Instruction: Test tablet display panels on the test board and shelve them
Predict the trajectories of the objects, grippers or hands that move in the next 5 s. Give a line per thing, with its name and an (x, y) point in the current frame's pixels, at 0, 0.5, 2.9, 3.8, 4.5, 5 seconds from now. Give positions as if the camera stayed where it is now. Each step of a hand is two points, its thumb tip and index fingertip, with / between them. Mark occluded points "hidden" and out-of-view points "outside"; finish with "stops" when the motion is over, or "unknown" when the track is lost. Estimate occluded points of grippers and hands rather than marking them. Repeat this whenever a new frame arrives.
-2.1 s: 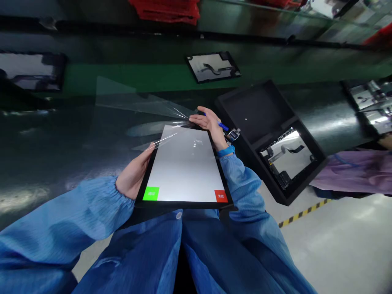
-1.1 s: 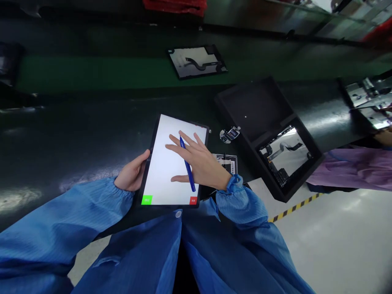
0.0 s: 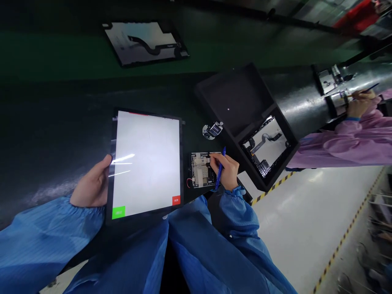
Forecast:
tablet display panel: (147, 166) (146, 168) (225, 41) (202, 41) (192, 41) (192, 41)
blue pen: (220, 169) (202, 172) (253, 170) (268, 193) (264, 190) (268, 186)
left hand: (113, 161)/(128, 155) (112, 158)/(129, 151) (232, 43)/(228, 26) unknown
right hand: (213, 157)/(208, 157) (195, 169)/(196, 167) (254, 160)/(255, 156) (270, 178)/(267, 176) (268, 177)/(272, 171) (272, 175)/(276, 169)

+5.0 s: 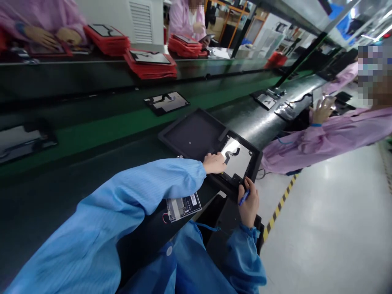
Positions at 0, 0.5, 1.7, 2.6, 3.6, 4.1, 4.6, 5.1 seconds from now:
tablet display panel: (236, 158) (231, 145) (128, 195) (128, 193) (119, 198) (127, 194) (128, 191) (127, 191)
black two-compartment tray: (211, 147) (212, 149) (203, 151) stops
blue pen: (244, 197) (252, 202) (155, 219) (148, 200) (158, 201) (189, 190) (184, 199) (184, 198)
left hand: (227, 166)/(223, 161) (209, 150)/(211, 143) (102, 207)/(102, 187) (105, 212)/(108, 190) (135, 208)/(140, 211) (156, 205)/(158, 202) (160, 202)/(162, 202) (161, 202)/(162, 202)
right hand: (242, 185)/(246, 178) (246, 187)/(253, 180) (126, 215)/(139, 219) (127, 195)/(132, 194) (133, 207)/(156, 198) (179, 187)/(180, 183) (174, 194)/(173, 189) (175, 194)/(174, 189)

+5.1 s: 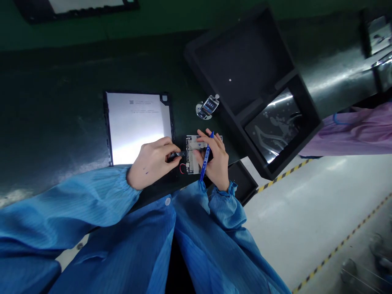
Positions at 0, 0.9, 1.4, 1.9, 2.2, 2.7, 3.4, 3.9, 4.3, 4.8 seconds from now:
tablet display panel: (139, 129) (141, 140) (136, 134) (171, 141) (141, 152) (139, 148) (146, 141) (152, 138) (154, 143) (156, 149)
blue pen: (206, 157) (189, 161) (195, 172) (224, 161) (202, 175) (218, 157) (176, 167) (174, 168) (213, 137) (197, 172)
left hand: (180, 154)/(180, 153) (93, 166)/(95, 146) (87, 130)/(118, 133) (108, 131)/(128, 121) (103, 128)/(133, 134) (95, 123)/(126, 121) (99, 126)/(124, 136) (102, 132)/(124, 130) (104, 132)/(130, 133) (104, 133)/(135, 134)
right hand: (196, 149)/(196, 142) (177, 184)/(176, 132) (176, 193)/(176, 126) (196, 144)/(200, 119) (184, 152)/(186, 134) (212, 143)/(209, 152) (158, 159)/(190, 117) (149, 162)/(189, 122) (195, 111)/(200, 95) (174, 151)/(178, 152)

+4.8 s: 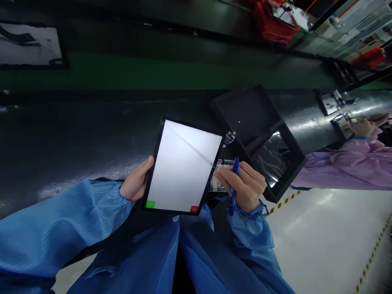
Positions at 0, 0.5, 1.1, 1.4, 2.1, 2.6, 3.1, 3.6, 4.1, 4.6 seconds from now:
tablet display panel: (183, 168) (182, 166) (182, 171) (180, 174) (186, 173) (179, 164) (179, 160) (179, 162) (176, 163) (175, 164)
blue pen: (234, 186) (254, 191) (230, 148) (224, 137) (220, 133) (238, 135) (187, 169) (240, 179) (230, 178) (227, 183)
clear protective film: (191, 149) (194, 164) (173, 132) (137, 132) (136, 126) (143, 135) hidden hidden hidden hidden
left hand: (157, 152)/(170, 154) (156, 153)/(170, 154) (162, 154)/(174, 156) (159, 154)/(173, 158) (155, 148)/(176, 152) (156, 150)/(168, 150) (156, 150)/(164, 142) (154, 151)/(163, 146) stops
right hand: (215, 170)/(217, 171) (227, 175)/(231, 180) (206, 148)/(216, 126) (209, 125)/(209, 114) (206, 113)/(196, 120) (230, 112)/(213, 117) (171, 184)/(170, 154) (229, 162)/(225, 158) (226, 166)/(222, 165) (218, 172)/(216, 170)

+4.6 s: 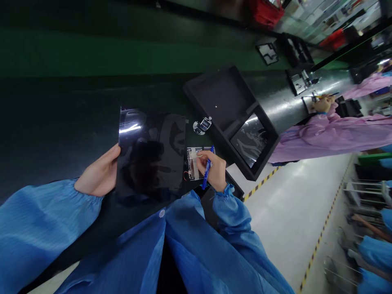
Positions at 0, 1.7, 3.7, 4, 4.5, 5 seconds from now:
tablet display panel: (252, 140) (256, 142) (123, 134) (120, 132) (122, 126) (124, 142)
black two-compartment tray: (232, 120) (236, 123) (233, 186) stops
blue pen: (208, 168) (267, 177) (239, 205) (177, 192) (188, 173) (162, 173)
left hand: (122, 147)/(132, 137) (164, 69)/(170, 57) (163, 135)/(154, 135) (184, 169)/(189, 164) (116, 159)/(107, 127) (128, 182)/(112, 150)
right hand: (198, 159)/(197, 157) (265, 169)/(275, 164) (237, 191)/(243, 185) (156, 188)/(151, 171) (148, 155)/(162, 164) (131, 169)/(146, 178)

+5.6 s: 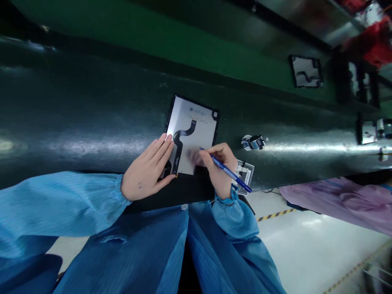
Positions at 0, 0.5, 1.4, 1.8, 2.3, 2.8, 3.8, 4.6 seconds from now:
tablet display panel: (190, 137) (195, 149) (210, 153) (201, 146) (203, 144) (197, 142) stops
blue pen: (227, 171) (211, 147) (263, 193) (244, 186) (246, 186) (243, 185) stops
left hand: (176, 174)/(177, 142) (182, 157)/(185, 141) (233, 181)/(231, 172) (225, 178)/(221, 173) (227, 174)/(224, 171) (223, 171)/(219, 170) stops
right hand: (202, 150)/(206, 154) (194, 146)/(202, 139) (246, 177)/(244, 176) (233, 170)/(232, 170) (237, 168)/(234, 170) (237, 174)/(236, 173) (238, 175)/(236, 174) (229, 173)/(233, 174)

